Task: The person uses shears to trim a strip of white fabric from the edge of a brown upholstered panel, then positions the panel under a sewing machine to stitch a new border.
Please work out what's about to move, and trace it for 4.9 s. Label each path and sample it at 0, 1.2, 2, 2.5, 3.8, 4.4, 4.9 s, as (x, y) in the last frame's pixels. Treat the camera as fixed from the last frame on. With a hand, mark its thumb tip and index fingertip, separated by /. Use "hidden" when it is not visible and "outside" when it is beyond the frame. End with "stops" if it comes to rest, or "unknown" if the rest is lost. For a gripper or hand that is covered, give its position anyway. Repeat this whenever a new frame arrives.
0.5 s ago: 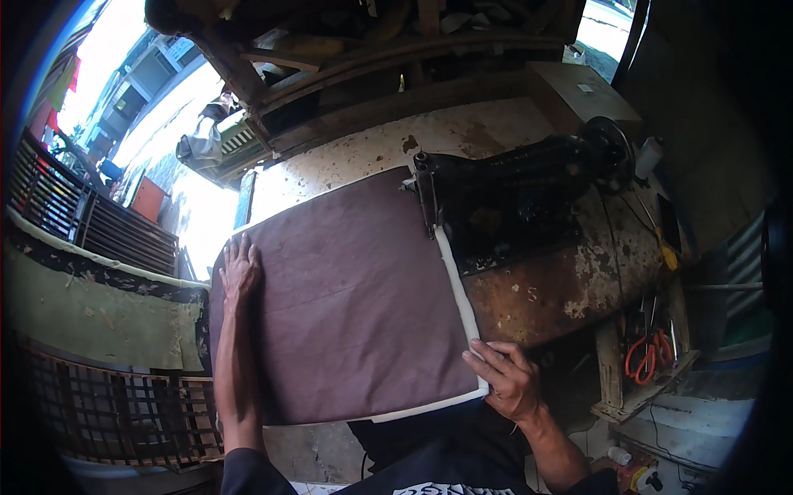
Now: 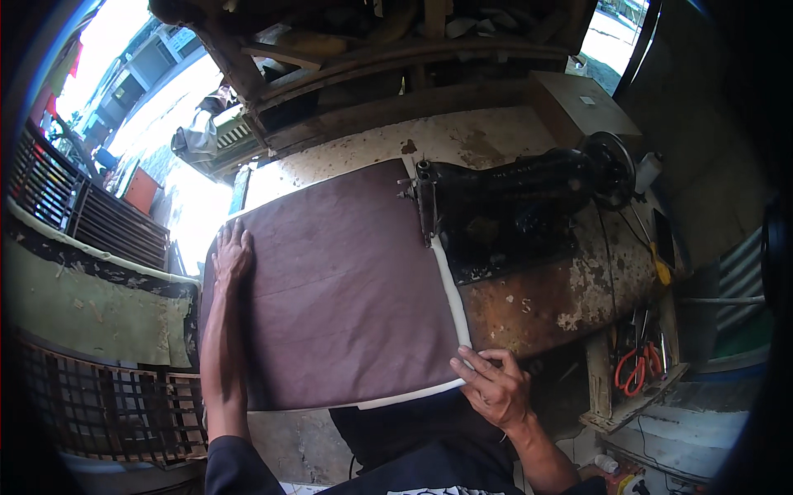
brown upholstered panel with white edging: (337, 287) (339, 265) (341, 247) (340, 248) (322, 282) (334, 346) (334, 345)
right hand: (466, 381)/(454, 361) (464, 344)/(454, 329) (462, 322)/(452, 305) (460, 317)/(449, 299) (442, 172)/(424, 163) (415, 401)/(424, 399) (389, 414)/(421, 427)

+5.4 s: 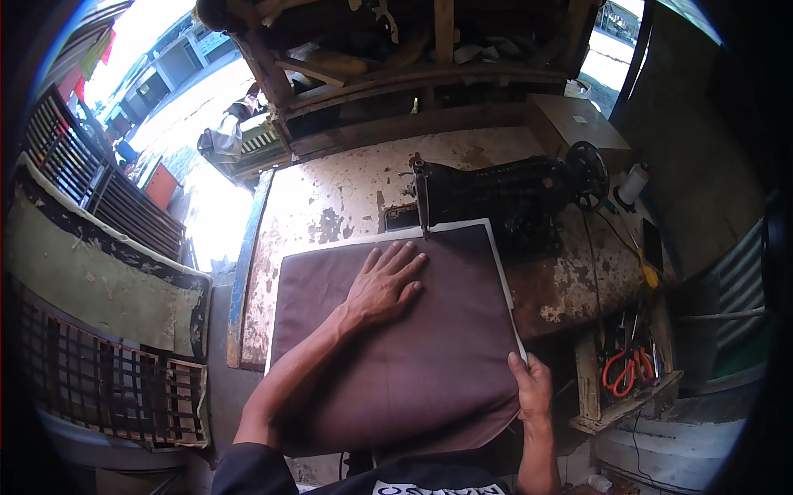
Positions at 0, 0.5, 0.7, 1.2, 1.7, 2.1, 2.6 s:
brown upholstered panel with white edging: (392, 346) (403, 343) (394, 348) (390, 339) (390, 327) (388, 315) (386, 299)
right hand: (512, 354)/(508, 368) (460, 199)/(458, 190) (435, 209)/(444, 198) (485, 418)/(490, 403) (493, 398)/(491, 391) (498, 373)/(493, 369) (494, 355)/(491, 353)

